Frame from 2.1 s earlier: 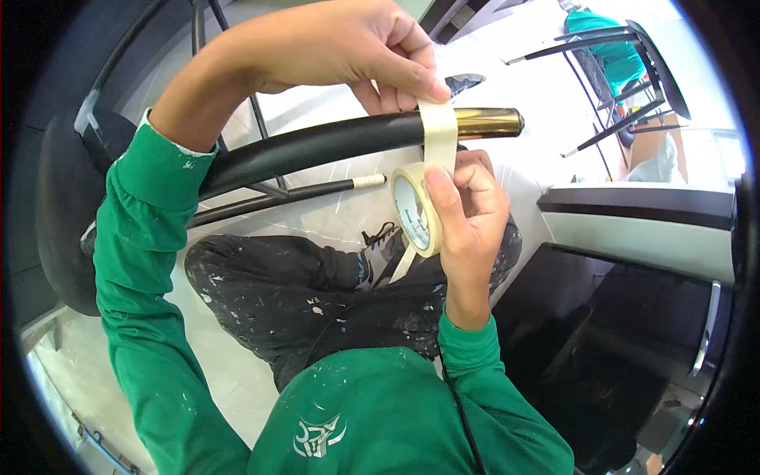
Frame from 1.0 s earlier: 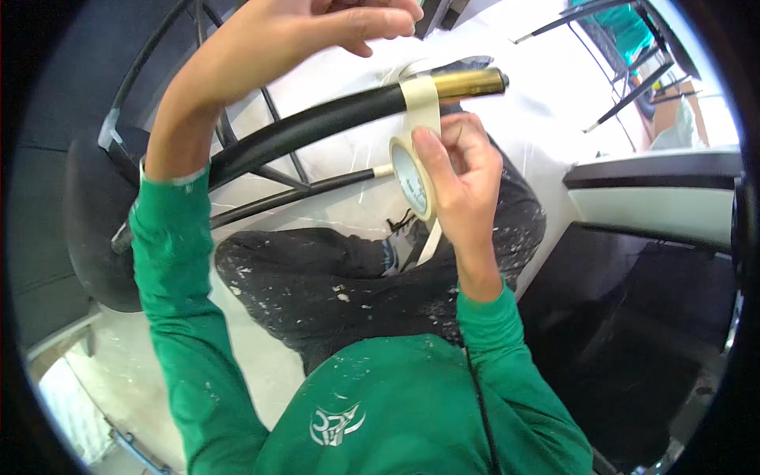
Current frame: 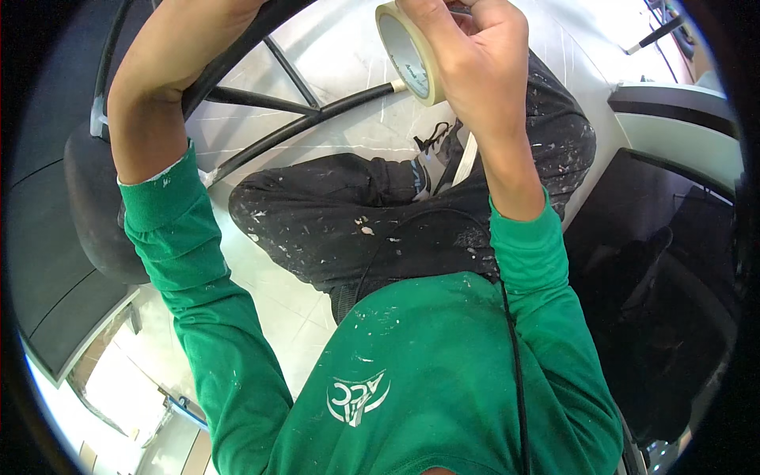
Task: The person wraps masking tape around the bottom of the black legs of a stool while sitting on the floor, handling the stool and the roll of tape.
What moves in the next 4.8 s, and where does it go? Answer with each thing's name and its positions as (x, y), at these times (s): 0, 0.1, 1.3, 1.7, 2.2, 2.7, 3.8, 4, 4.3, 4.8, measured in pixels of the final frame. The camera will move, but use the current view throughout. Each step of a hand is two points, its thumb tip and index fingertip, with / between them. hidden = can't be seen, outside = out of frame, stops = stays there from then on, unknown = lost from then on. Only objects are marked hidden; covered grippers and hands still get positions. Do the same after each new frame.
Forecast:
roll of masking tape: (410, 53) (408, 51) (404, 54) (405, 46) (409, 20) outside outside outside (427, 14) outside
black stool with gold-tipped legs: (220, 95) (219, 95) (220, 95) (226, 91) (214, 79) (207, 85) (191, 92) (191, 92) (196, 108) (165, 95)
left hand: outside outside outside outside outside (272, 14)/outside (243, 135)/(200, 135) (272, 126)/(237, 124) (274, 91)/(302, 102) (189, 73)/(232, 97)
right hand: outside/(424, 13) outside/(422, 8) outside/(417, 12) outside/(412, 9) (381, 18)/outside (362, 28)/outside (367, 1)/outside (388, 2)/outside (403, 9)/(406, 3) outside

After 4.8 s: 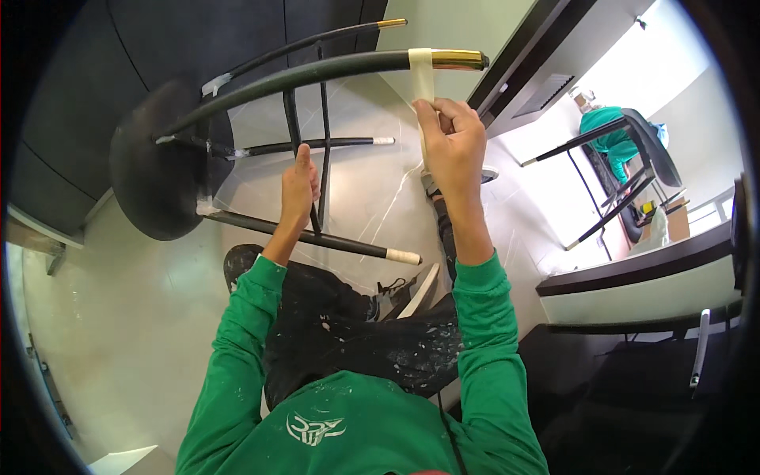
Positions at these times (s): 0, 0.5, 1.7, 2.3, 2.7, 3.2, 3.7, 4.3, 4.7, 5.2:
roll of masking tape: (425, 142) (416, 110) (408, 57) (404, 45) (396, 57) (425, 97) (429, 146) (445, 142) (444, 144) (435, 131)
black stool with gold-tipped legs: (267, 142) (264, 150) (254, 144) (254, 142) (267, 143) (282, 151) (277, 182) (329, 143) (339, 129) (323, 134)
left hand: (298, 147)/(302, 182) (293, 131)/(297, 166) (275, 110)/(282, 147) (273, 113)/(279, 150) (272, 141)/(282, 176) (320, 195)/(319, 219) (329, 235)/(323, 246) (297, 201)/(321, 191) (424, 197)/(433, 196) (429, 204)/(433, 209)
right hand: (418, 108)/(424, 111) (412, 70)/(415, 68) (401, 13)/(406, 18) outside/(402, 6) (402, 34)/(411, 25) (435, 120)/(427, 81) (447, 184)/(435, 143) (454, 174)/(458, 156) (457, 171)/(456, 159) (467, 167)/(458, 146)

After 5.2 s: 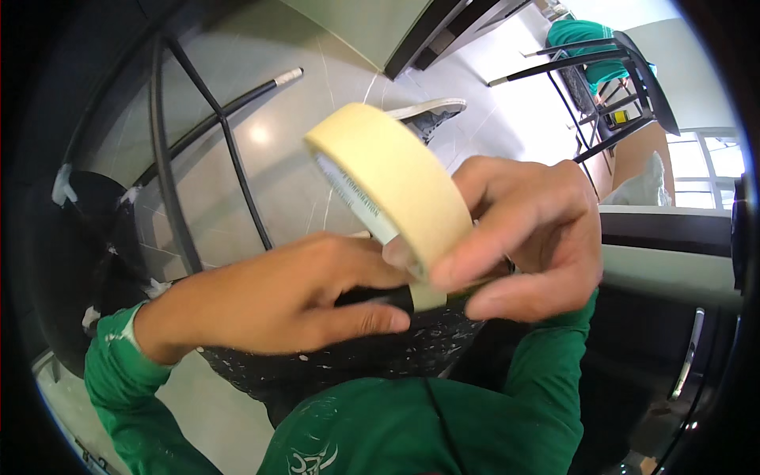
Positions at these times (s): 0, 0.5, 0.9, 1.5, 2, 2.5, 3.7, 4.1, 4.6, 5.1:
roll of masking tape: (389, 192) (525, 396) (450, 351) (418, 314) (414, 285) (401, 232) (475, 347) (446, 334) (438, 310) (425, 251)
black stool with gold-tipped legs: (178, 220) (149, 244) (150, 245) (165, 237) (184, 236) (187, 228) (143, 252) (162, 255) (171, 243) (187, 222)
left hand: (400, 334)/(403, 300) (410, 305)/(429, 261) (393, 286)/(427, 234) (400, 268)/(402, 229) (393, 270)/(392, 235) (376, 252)/(361, 249) (434, 266)/(433, 269) (468, 261)/(419, 273) (446, 283)/(444, 229) (408, 259)/(393, 229)
right hand: (473, 290)/(458, 265) (537, 450)/(600, 273) (462, 375)/(479, 300) (415, 306)/(414, 285) (402, 272)/(401, 262) (418, 197)/(388, 186) (430, 390)/(510, 319) (449, 349)/(475, 280) (429, 294)/(418, 271) (451, 219)/(403, 181)

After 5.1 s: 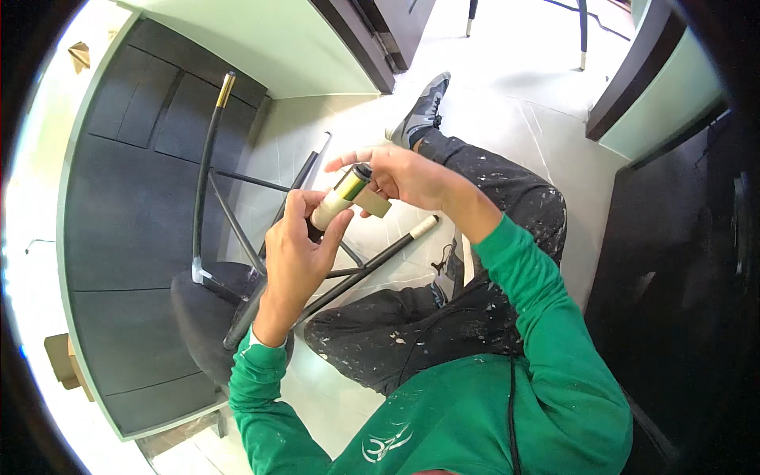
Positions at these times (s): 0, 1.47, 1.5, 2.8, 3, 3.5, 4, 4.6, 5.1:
roll of masking tape: (372, 202) (410, 254) (418, 261) (421, 214) (400, 194) (333, 149) (301, 146) (413, 235) (405, 214)
black stool with gold-tipped legs: (247, 243) (248, 265) (249, 264) (255, 254) (252, 252) (248, 266) (243, 266) (244, 261) (247, 244)
left hand: (348, 212)/(324, 199) (346, 217)/(347, 179) (349, 212)/(349, 180) (344, 206)/(343, 210) (346, 209)/(341, 208) (342, 195)/(353, 204) (343, 193)/(366, 193) (365, 177)/(375, 206) (364, 201)/(349, 177)
right hand: (352, 173)/(330, 171) (451, 292)/(435, 222) (454, 292)/(434, 222) (396, 210)/(406, 209) (381, 191)/(379, 189) (325, 143)/(316, 142) (298, 199)/(289, 192) (420, 264)/(425, 197) (396, 226)/(391, 196)

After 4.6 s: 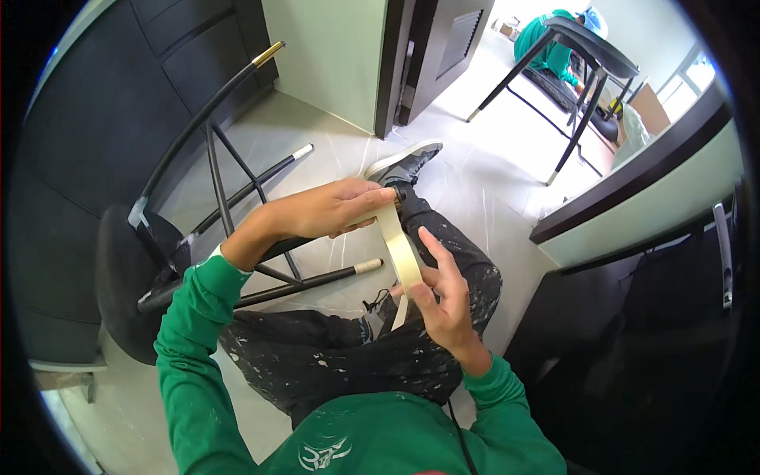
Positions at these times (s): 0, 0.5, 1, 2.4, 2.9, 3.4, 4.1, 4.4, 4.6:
roll of masking tape: (404, 259) (398, 241) (394, 230) (373, 194) (370, 144) (361, 123) (349, 122) stops
black stool with gold-tipped legs: (208, 223) (216, 208) (215, 216) (217, 207) stops
left hand: (390, 196)/(376, 225) (367, 217)/(364, 191) (367, 212)/(352, 197) (357, 161)/(352, 191) (359, 125)/(377, 137) (362, 173)/(368, 193) (379, 170)/(385, 193) (381, 172)/(386, 191) (379, 171)/(377, 200)
right hand: (406, 284)/(421, 233) (388, 247)/(392, 222) (381, 218)/(385, 213) (387, 201)/(361, 172) (372, 146)/(389, 136) (357, 124)/(369, 113) (339, 122)/(348, 114) (343, 119)/(353, 109) (342, 124)/(352, 108)

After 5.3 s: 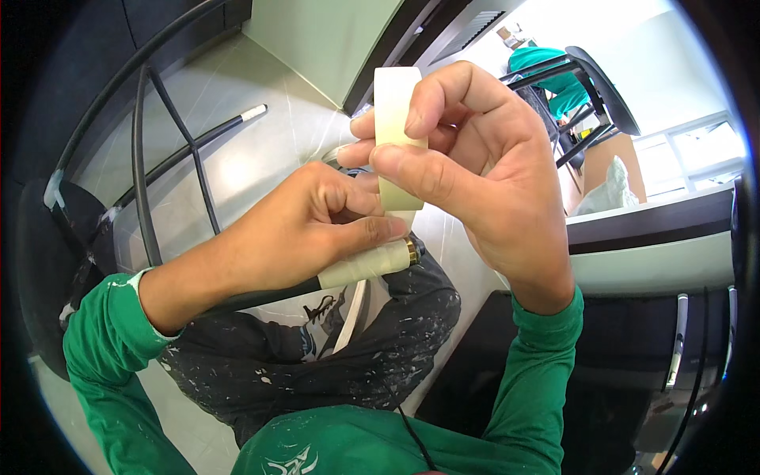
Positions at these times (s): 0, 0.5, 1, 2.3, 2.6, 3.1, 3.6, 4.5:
roll of masking tape: (400, 139) (410, 149) (456, 248) (401, 337) (423, 314) (391, 343) (399, 341) (402, 348)
black stool with gold-tipped legs: (144, 204) (144, 204) (144, 204) (138, 201) (128, 209) (134, 206) (143, 207) (142, 207)
left hand: (404, 228)/(400, 245) (403, 242)/(400, 246) (380, 241)/(393, 249) (375, 268)/(385, 229) (379, 269)/(393, 230) (374, 271)/(391, 229) (374, 267)/(394, 220) (374, 271)/(397, 224)
right hand: (390, 158)/(412, 128) (395, 180)/(431, 150) (448, 328)/(507, 291) (415, 282)/(391, 282) (412, 242)/(396, 254) (402, 274)/(394, 294) (410, 274)/(399, 292) (419, 279)/(408, 301)

